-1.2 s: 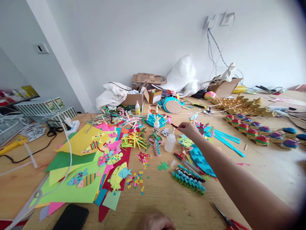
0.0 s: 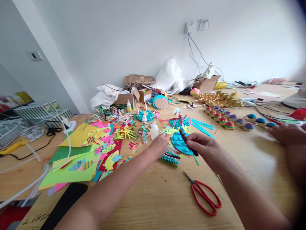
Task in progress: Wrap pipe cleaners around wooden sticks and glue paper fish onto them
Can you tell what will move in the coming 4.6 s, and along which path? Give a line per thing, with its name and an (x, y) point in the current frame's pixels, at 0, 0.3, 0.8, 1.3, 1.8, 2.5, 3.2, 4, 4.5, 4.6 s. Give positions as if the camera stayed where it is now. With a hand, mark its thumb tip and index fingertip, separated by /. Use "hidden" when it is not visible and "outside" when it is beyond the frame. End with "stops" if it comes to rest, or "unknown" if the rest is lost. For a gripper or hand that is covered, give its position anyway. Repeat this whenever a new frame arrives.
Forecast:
dark pipe-cleaner-wrapped stick: (188, 142) (218, 155) (217, 156) (218, 160) (159, 181) (152, 177) (152, 177) (149, 177) stops
left hand: (166, 142)/(170, 141) (170, 135)/(167, 132) (169, 134)/(166, 131) (173, 128)/(176, 126) (141, 174)/(144, 169) (136, 177)/(144, 175) (141, 182)/(148, 178) (139, 177)/(147, 177) (144, 181)/(147, 180) (144, 181)/(147, 180)
right hand: (187, 142)/(188, 144) (214, 154)/(212, 154) (215, 155)/(212, 155) (214, 158)/(211, 158) (163, 181)/(161, 183) (155, 177)/(153, 179) (153, 177)/(151, 178) (149, 181)/(149, 183) stops

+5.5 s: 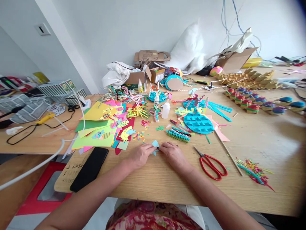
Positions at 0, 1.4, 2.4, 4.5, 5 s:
dark pipe-cleaner-wrapped stick: (160, 148) (162, 148) (158, 147) (171, 100) (170, 102)
light blue paper fish: (155, 146) (155, 145) (150, 143) (167, 102) (166, 104)
left hand: (150, 151)/(159, 148) (156, 146)/(157, 143) (154, 146)/(153, 139) unknown
right hand: (162, 151)/(160, 153) (165, 148)/(164, 150) (159, 147)/(158, 148) (172, 102)/(172, 103) (171, 104)/(171, 104)

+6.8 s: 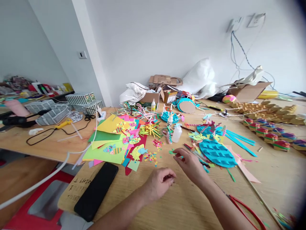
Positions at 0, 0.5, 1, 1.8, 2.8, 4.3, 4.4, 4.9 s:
peach striped paper fish: (117, 151) hidden hidden (124, 135) (175, 172) (165, 156) (164, 156) (174, 176)
left hand: (173, 181)/(178, 180) (124, 149)/(128, 148) (116, 152)/(119, 148) (127, 138)/(124, 139) (166, 171)/(175, 168) (159, 151)/(157, 151) (159, 153)/(157, 152) (171, 183)/(180, 179)
right hand: (175, 156)/(172, 155) (176, 167)/(172, 166) (175, 167)/(171, 168) (176, 168)/(171, 169) (177, 168)/(176, 170) (174, 174)/(174, 174) (177, 172)/(176, 171) (174, 169)/(177, 176)

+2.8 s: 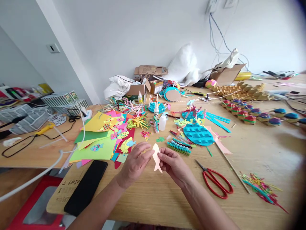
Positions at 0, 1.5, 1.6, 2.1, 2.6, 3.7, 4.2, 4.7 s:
peach striped paper fish: (156, 157) (148, 144) (147, 145) (157, 161) (158, 165) stops
translucent white glue bottle: (163, 122) (163, 122) (163, 122) (163, 122) (163, 122) (163, 122) (167, 114) (186, 154)
left hand: (148, 158)/(156, 154) (142, 141)/(140, 142) (142, 143)/(141, 143) (155, 168)/(162, 162) (154, 168)/(161, 162) (157, 170)/(161, 164) (156, 170)/(158, 168) (157, 172)/(161, 166)
right hand: (158, 153)/(158, 156) (157, 159)/(157, 159) (159, 157)/(159, 156) (157, 155)/(161, 160) (159, 158)/(160, 163) (165, 129)/(167, 123) (164, 119)/(168, 116) (185, 153)/(185, 152)

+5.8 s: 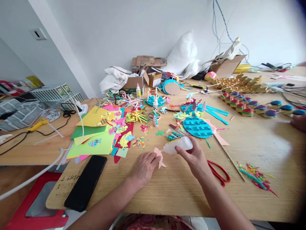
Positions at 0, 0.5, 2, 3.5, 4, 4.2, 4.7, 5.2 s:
translucent white glue bottle: (178, 146) (169, 143) (165, 143) stops
right hand: (176, 148)/(180, 139) (164, 147)/(169, 141) (160, 145)/(166, 142) stops

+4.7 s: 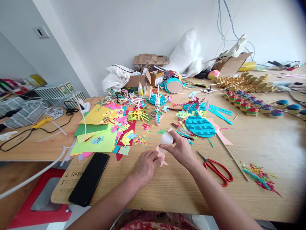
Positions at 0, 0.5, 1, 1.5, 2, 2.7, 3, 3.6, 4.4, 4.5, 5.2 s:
translucent white glue bottle: (166, 141) (168, 140) (167, 142) (167, 140) (167, 142) (166, 142) (166, 141) (168, 141) (167, 141) (167, 141) (175, 140)
right hand: (161, 144)/(167, 140) (161, 144)/(167, 140) (161, 146)/(167, 142) (161, 144)/(168, 140) (160, 145)/(167, 142) (161, 145)/(168, 143) (161, 144)/(167, 142) (163, 145)/(169, 142) (161, 145)/(167, 142) (161, 144)/(167, 142) (173, 140)/(177, 136)

